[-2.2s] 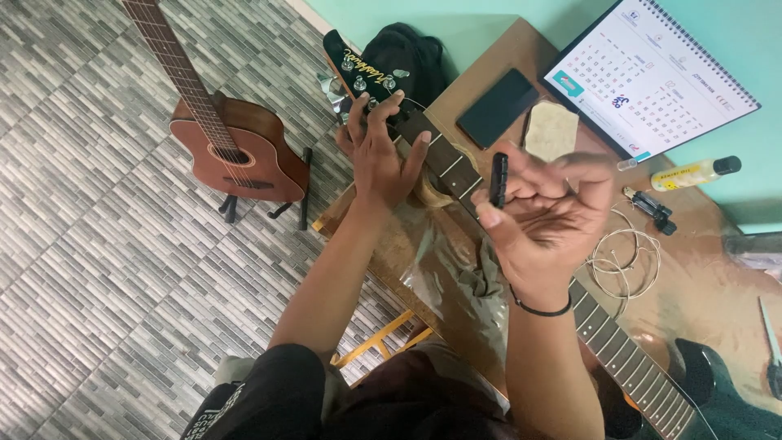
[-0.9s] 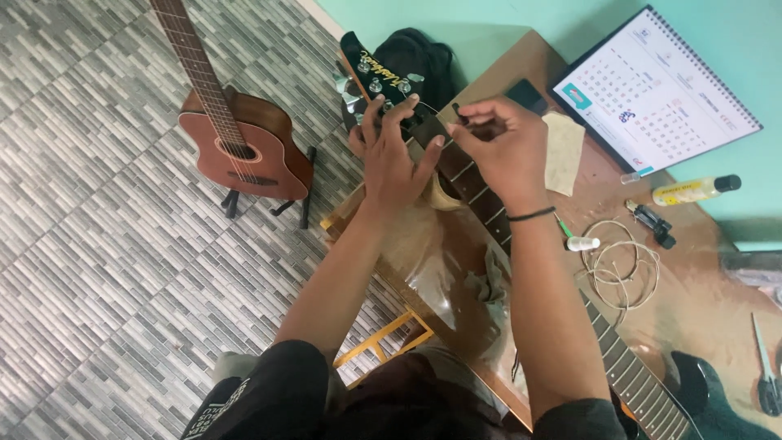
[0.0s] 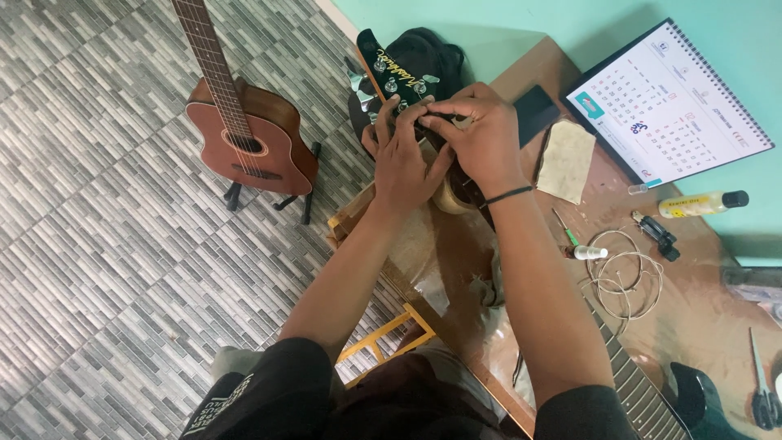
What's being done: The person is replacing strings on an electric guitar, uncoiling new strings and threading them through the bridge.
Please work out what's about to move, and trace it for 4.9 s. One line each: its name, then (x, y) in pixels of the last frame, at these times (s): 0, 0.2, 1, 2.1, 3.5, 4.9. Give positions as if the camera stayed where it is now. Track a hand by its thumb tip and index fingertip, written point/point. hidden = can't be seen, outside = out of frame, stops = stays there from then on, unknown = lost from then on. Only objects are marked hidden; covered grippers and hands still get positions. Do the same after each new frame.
metal guitar string: (442, 116) (442, 120) (441, 108) (466, 114) (461, 112) (448, 108)
left hand: (450, 141)/(427, 108) (448, 140)/(427, 113) (439, 143)/(426, 114) (451, 139)/(437, 124) (452, 136)/(439, 124) (454, 139)/(442, 118)
right hand: (427, 119)/(429, 102) (425, 123)/(432, 115) (425, 129)/(448, 104) (450, 114)/(451, 109) (457, 112)/(462, 106) (434, 79)/(425, 74)

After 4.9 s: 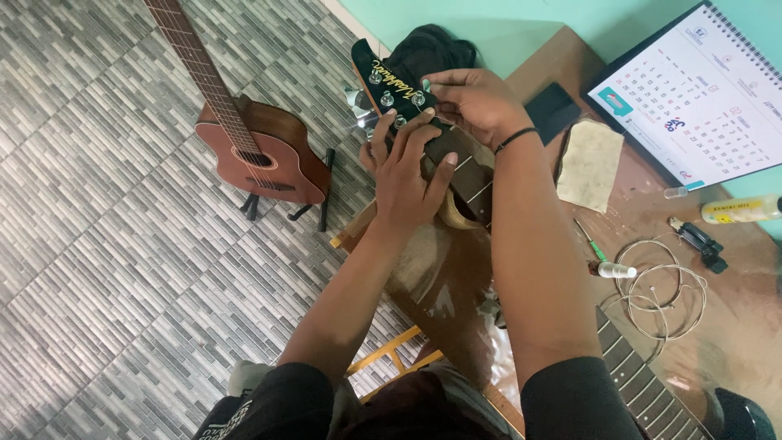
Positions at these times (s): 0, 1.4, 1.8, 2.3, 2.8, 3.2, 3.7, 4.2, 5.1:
right hand: (432, 88)/(423, 83) (425, 71)/(431, 92) (432, 86)/(416, 80) (433, 88)/(420, 83) (432, 82)/(419, 82) (427, 66)/(431, 89) (438, 85)/(423, 84) (431, 85)/(418, 82) (448, 69)/(435, 96)

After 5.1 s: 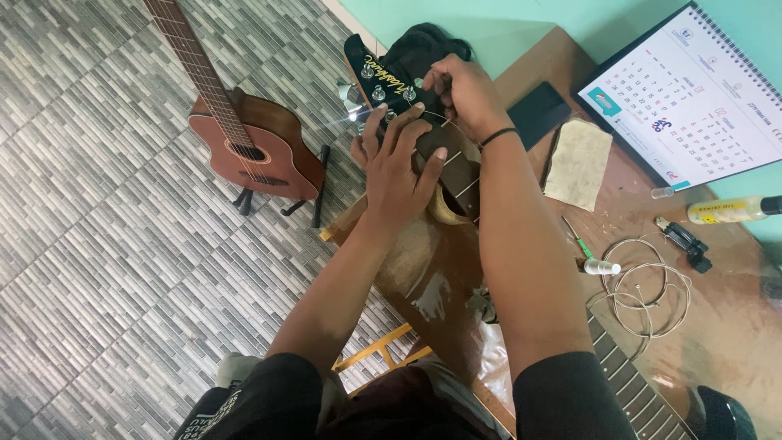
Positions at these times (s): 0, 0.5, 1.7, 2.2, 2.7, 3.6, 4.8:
right hand: (441, 63)/(428, 90) (408, 60)/(445, 98) (417, 61)/(450, 100) (430, 71)/(412, 76) (428, 51)/(419, 86) (436, 75)/(422, 79) (425, 73)/(410, 78)

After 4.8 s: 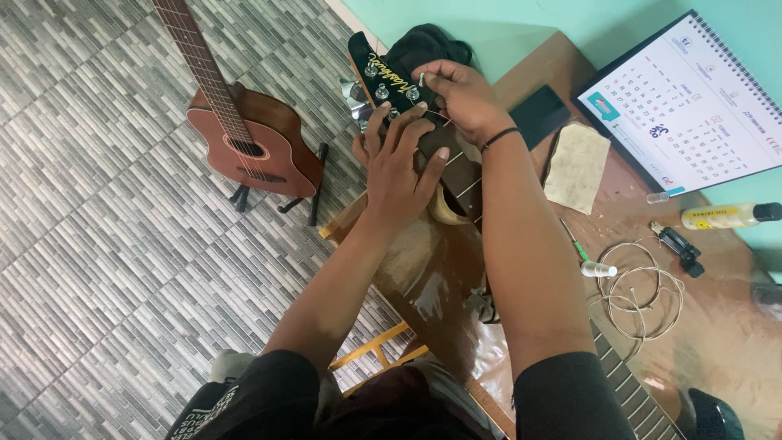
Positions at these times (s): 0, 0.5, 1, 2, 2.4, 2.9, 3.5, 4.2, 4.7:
right hand: (428, 72)/(413, 77) (427, 53)/(448, 102) (436, 76)/(413, 80) (432, 70)/(413, 78) (435, 53)/(439, 105) (442, 49)/(420, 83) (431, 74)/(422, 90) (421, 59)/(447, 104) (450, 48)/(434, 96)

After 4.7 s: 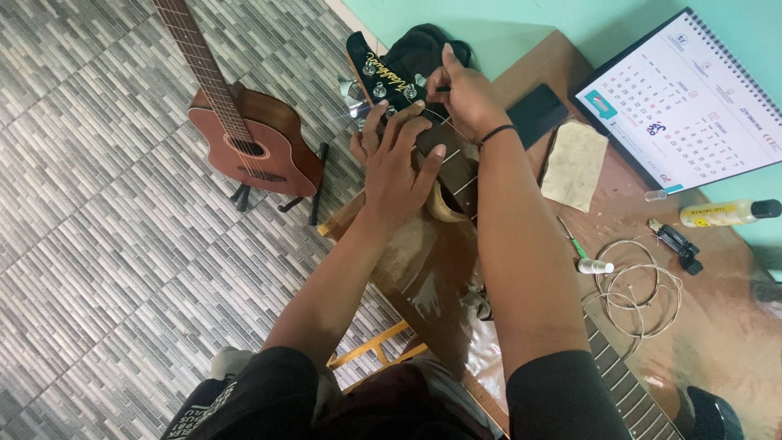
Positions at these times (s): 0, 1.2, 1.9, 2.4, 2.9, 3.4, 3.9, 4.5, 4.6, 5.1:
left hand: (439, 148)/(430, 128) (438, 147)/(428, 127) (438, 148)/(429, 128) (438, 147)/(429, 128) (437, 149)/(429, 125) (438, 147)/(427, 126) (438, 148)/(428, 127) (436, 146)/(428, 127) (435, 145)/(427, 127) (440, 188)/(427, 126)
right hand: (447, 46)/(431, 94) (434, 50)/(431, 105) (434, 50)/(429, 89) (425, 72)/(413, 83) (421, 65)/(447, 100) (449, 125)/(447, 121) (452, 124)/(442, 119) (447, 130)/(440, 121) (445, 132)/(439, 124) (417, 148)/(433, 121)

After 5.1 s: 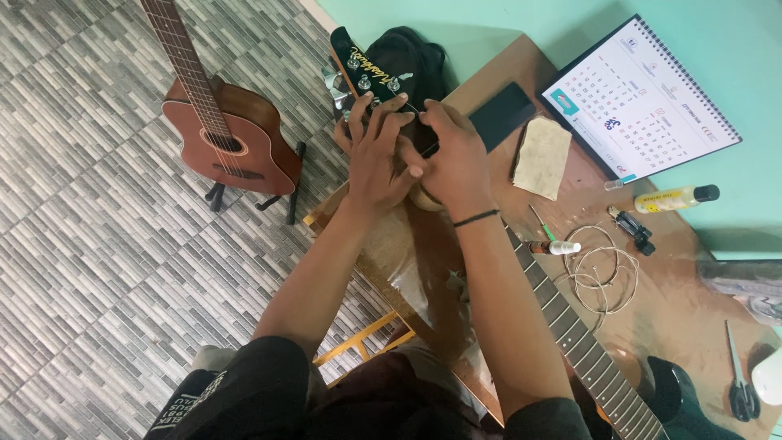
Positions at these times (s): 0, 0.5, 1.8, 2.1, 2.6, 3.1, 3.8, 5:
left hand: (428, 174)/(413, 118) (438, 176)/(417, 113) (440, 162)/(423, 110) stops
right hand: (404, 139)/(419, 113) (404, 126)/(422, 119) (401, 59)/(404, 80) (410, 75)/(400, 75) (412, 66)/(399, 69) (404, 55)/(406, 78) (409, 73)/(393, 69) (407, 63)/(412, 82)

